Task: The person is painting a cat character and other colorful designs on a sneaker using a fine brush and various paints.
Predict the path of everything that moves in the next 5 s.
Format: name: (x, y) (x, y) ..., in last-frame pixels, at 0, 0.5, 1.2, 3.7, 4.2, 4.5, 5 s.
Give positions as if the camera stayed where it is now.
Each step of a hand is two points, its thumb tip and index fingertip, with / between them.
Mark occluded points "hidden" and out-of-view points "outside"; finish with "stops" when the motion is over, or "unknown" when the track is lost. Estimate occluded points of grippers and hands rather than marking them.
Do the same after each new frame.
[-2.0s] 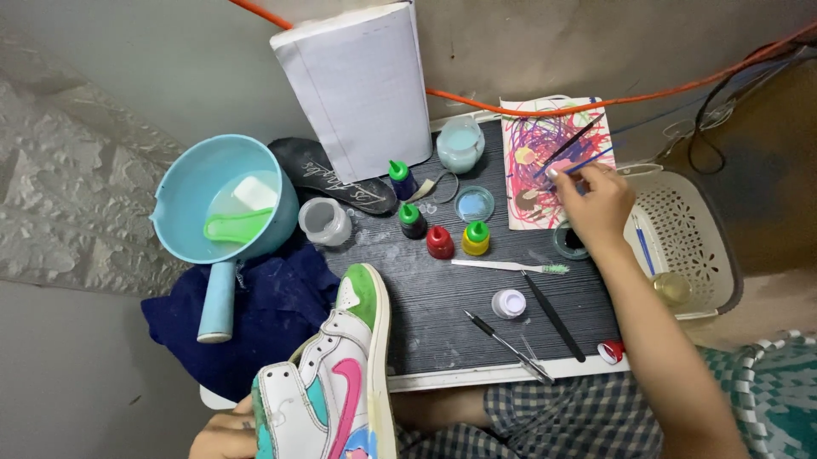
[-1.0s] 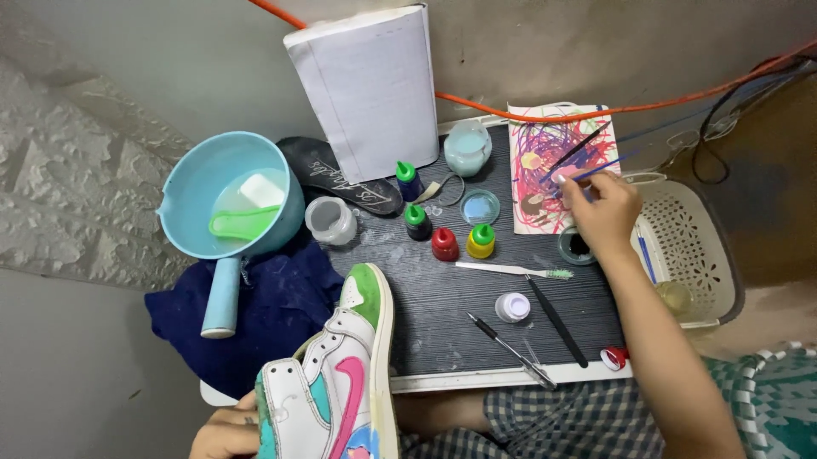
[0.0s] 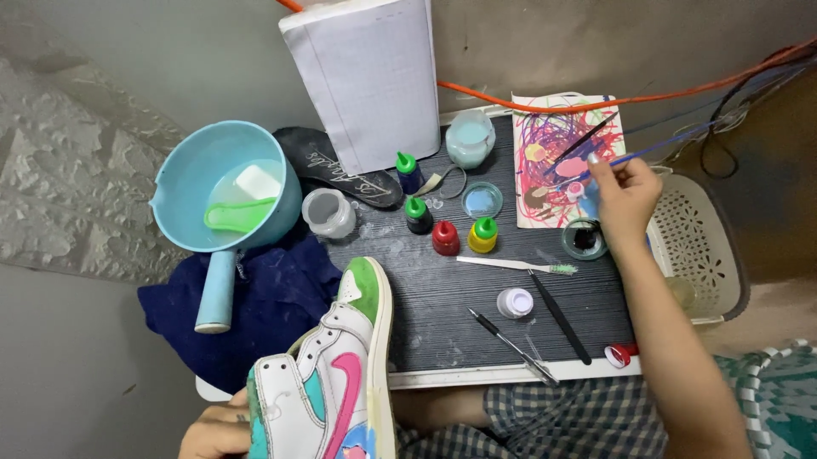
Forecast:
painted white sneaker: (332, 375) (326, 389) (333, 450) (346, 454) stops
fine blue paintbrush: (627, 157) (674, 180) outside outside outside outside outside
left hand: (267, 453)/(291, 457) (270, 447)/(239, 456) (342, 414)/outside (366, 407)/(287, 454) stops
right hand: (596, 159)/(599, 175) (625, 188)/(631, 206) outside (557, 436)/(530, 445) (558, 439)/(542, 421) (474, 372)/(473, 357) outside

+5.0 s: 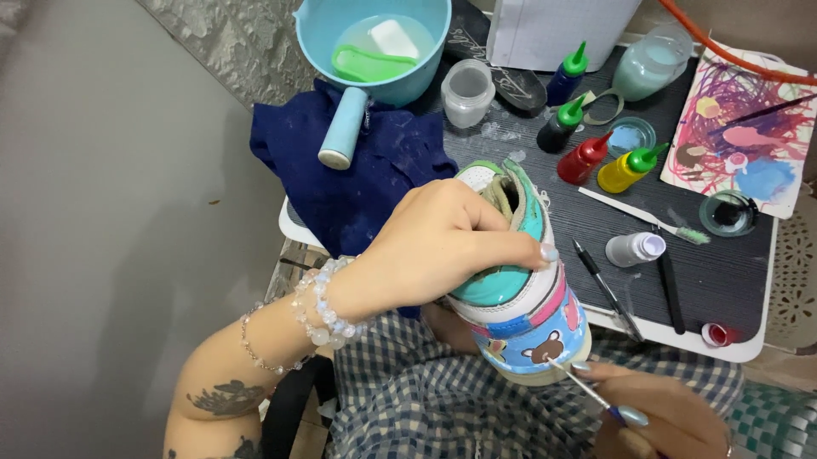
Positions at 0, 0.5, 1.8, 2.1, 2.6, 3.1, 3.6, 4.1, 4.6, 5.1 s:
fine blue paintbrush: (620, 417) (655, 409) (645, 420) (642, 422) (662, 415) (664, 412) (667, 411) (670, 408) (671, 407) (666, 415)
right hand: (625, 426)/(608, 389) (634, 383)/(607, 401) (633, 405)/(611, 375) (634, 420)/(614, 394) (646, 404)/(620, 393) (631, 381)/(607, 399) (646, 382)/(611, 408) (643, 377)/(616, 379) (643, 377)/(621, 371) (643, 397)/(619, 393)

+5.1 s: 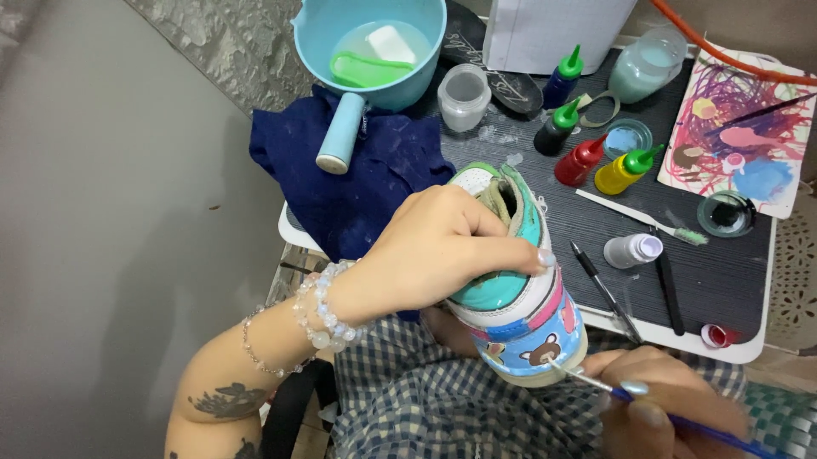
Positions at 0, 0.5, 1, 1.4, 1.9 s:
right hand: (642, 397)/(619, 393) (644, 376)/(613, 383) (629, 376)/(603, 408) (636, 391)/(622, 403) (658, 400)/(630, 390)

